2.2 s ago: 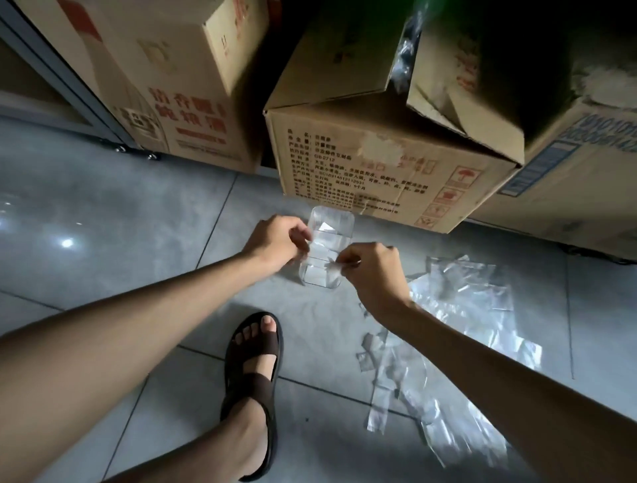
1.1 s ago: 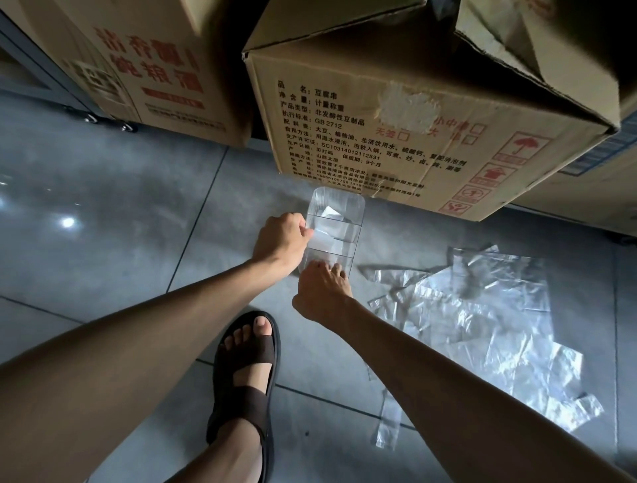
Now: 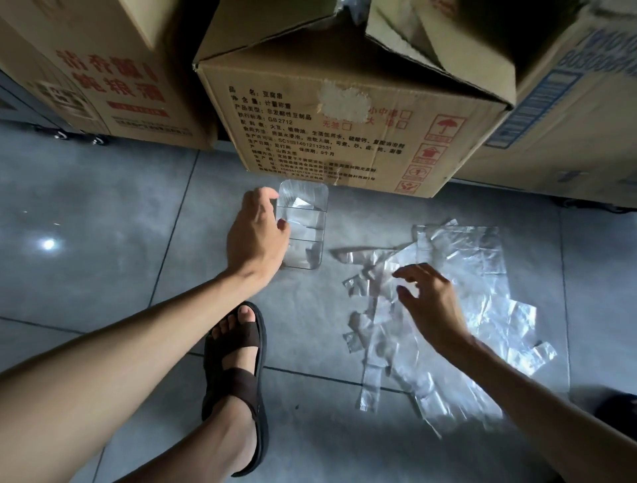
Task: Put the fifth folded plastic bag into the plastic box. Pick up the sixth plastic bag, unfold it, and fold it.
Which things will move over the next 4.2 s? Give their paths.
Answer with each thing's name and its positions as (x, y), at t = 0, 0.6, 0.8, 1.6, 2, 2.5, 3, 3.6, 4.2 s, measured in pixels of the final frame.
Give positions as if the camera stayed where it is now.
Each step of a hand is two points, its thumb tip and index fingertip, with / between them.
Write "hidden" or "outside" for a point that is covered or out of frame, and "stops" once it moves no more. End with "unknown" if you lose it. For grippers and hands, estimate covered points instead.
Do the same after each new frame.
clear plastic bag: (460, 304) (460, 304) (440, 325) (466, 346) (501, 349) hidden hidden hidden hidden
left hand: (278, 219)/(272, 197) (373, 318)/(373, 311) (377, 319)/(376, 314) (407, 329)/(400, 292) (430, 315)/(422, 320) unknown
right hand: (399, 291)/(393, 277) (427, 335)/(434, 308) (431, 335)/(437, 319) (433, 315)/(430, 309) (459, 288)/(454, 285) outside unknown

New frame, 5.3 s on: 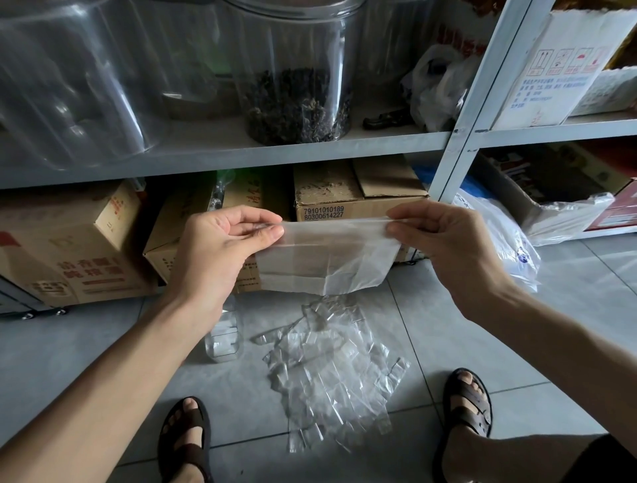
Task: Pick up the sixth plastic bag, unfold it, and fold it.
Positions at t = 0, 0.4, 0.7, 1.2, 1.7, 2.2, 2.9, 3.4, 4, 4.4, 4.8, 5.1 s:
clear plastic bag: (326, 255) (324, 257) (322, 250) (329, 250) (338, 278) (346, 285) (293, 301) (285, 299) (287, 302) (293, 285) (294, 302) (300, 306)
left hand: (281, 232)/(280, 219) (279, 229)/(278, 222) (267, 216)/(266, 216) (252, 200)/(261, 207) (312, 276)/(314, 248) (320, 296)/(336, 277) (293, 268)/(298, 263) (301, 271)/(307, 262) (303, 262)/(307, 264) (318, 283)/(320, 258) (312, 268)/(314, 267) (319, 264)/(321, 267)
right hand: (388, 232)/(390, 215) (388, 232)/(390, 225) (390, 223)/(388, 223) (397, 210)/(393, 212) (373, 233)/(371, 231) (363, 237)/(361, 236) (337, 293)/(340, 304) (308, 291)/(318, 262) (316, 288)/(319, 288) (319, 286)/(320, 284) (321, 286)/(323, 285) (320, 292)/(320, 291)

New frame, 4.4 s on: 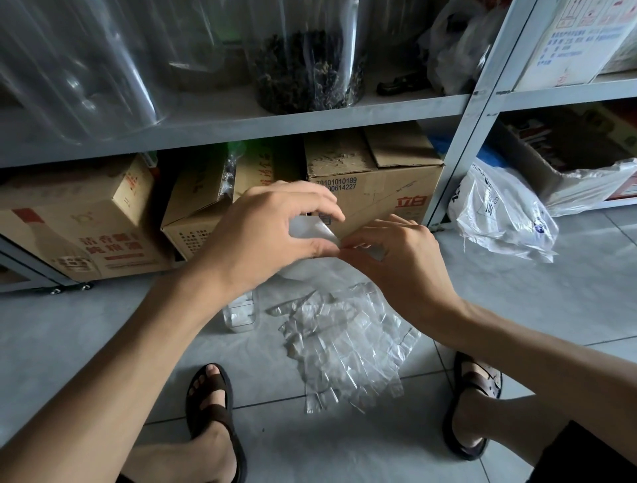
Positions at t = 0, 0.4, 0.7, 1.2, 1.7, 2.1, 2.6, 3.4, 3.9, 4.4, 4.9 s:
clear plastic bag: (313, 249) (314, 265) (320, 269) (312, 258) (322, 283) (336, 263) (350, 238) (343, 219) (350, 248) (349, 266) (354, 264)
left hand: (339, 246)/(340, 222) (332, 231)/(334, 230) (339, 226)/(341, 230) (326, 221)/(325, 223) (333, 234)/(328, 239) (319, 221)/(317, 220) (335, 248)/(331, 243) (319, 237)/(323, 224) (296, 222)/(330, 226) (331, 244)/(335, 246) (336, 254)/(334, 254)
right hand: (337, 251)/(339, 249) (340, 251)/(341, 250) (339, 257)/(339, 255) (342, 288)/(340, 282) (340, 268)/(334, 273) (352, 249)/(355, 260) (370, 222)/(364, 237) (376, 238)/(371, 235) (383, 229)/(374, 230) (384, 220)/(377, 225) (368, 246)/(365, 225)

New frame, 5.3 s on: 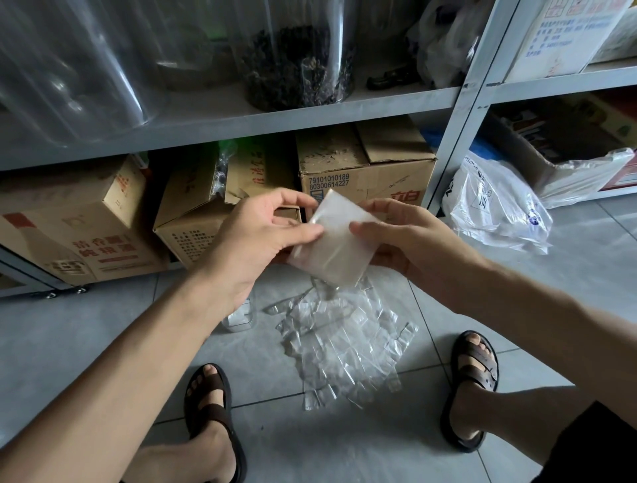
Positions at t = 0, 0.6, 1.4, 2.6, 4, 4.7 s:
clear plastic bag: (335, 239) (337, 224) (334, 229) (327, 233) (324, 235) (329, 229)
left hand: (321, 232)/(317, 207) (317, 223)/(321, 210) (317, 216)/(314, 199) (315, 205)/(314, 196) (322, 228)/(309, 193) (321, 238)/(323, 226)
right hand: (353, 232)/(349, 215) (345, 242)/(358, 196) (343, 226)/(349, 211) (333, 246)/(343, 208) (338, 251)/(335, 240) (342, 239)/(342, 232)

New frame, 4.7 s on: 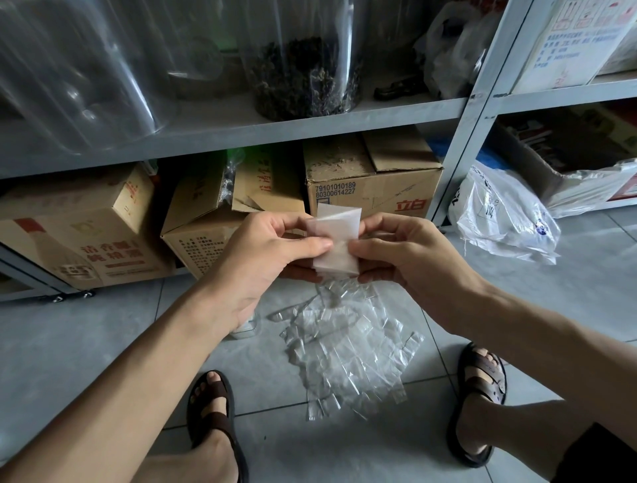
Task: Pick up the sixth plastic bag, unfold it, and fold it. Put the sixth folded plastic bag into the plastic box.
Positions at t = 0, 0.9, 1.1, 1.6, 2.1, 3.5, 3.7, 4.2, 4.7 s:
clear plastic bag: (337, 240) (337, 253) (345, 254) (331, 252) (310, 227) (211, 271) (219, 280) (224, 286) (222, 291)
left hand: (329, 248)/(332, 237) (337, 240)/(338, 247) (338, 257)/(337, 244) (336, 253)/(334, 237) (299, 235)/(297, 214) (226, 277)/(220, 272) (218, 289)/(211, 286) (218, 304)/(219, 306) (219, 302)/(217, 304)
right hand: (350, 250)/(351, 243) (358, 242)/(352, 249) (359, 241)/(351, 247) (340, 257)/(340, 248) (326, 239)/(330, 230) (224, 274)/(218, 275) (237, 273)/(221, 266) (243, 280)/(238, 289) (237, 294)/(234, 293)

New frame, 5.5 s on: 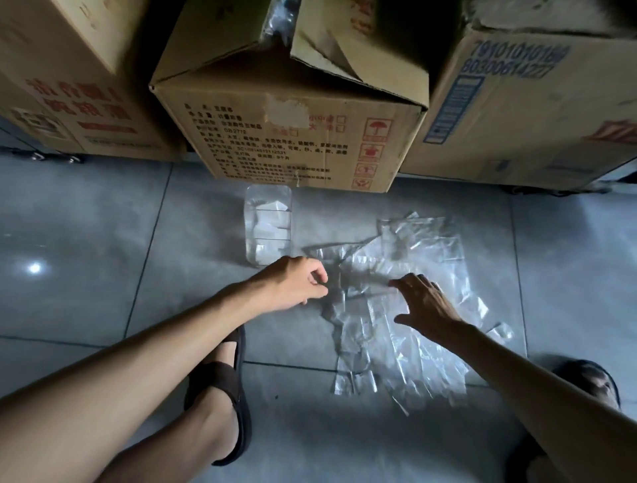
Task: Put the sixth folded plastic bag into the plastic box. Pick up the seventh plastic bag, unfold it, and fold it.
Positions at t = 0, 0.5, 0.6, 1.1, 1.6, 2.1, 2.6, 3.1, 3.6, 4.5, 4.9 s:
clear plastic bag with handles: (390, 324) (395, 329) (400, 319) outside hidden hidden hidden hidden hidden hidden hidden
left hand: (325, 289)/(325, 282) (335, 302)/(335, 282) (352, 318)/(352, 271) outside unknown
right hand: (397, 327)/(392, 291) (396, 320)/(392, 309) (403, 323)/(394, 315) outside unknown

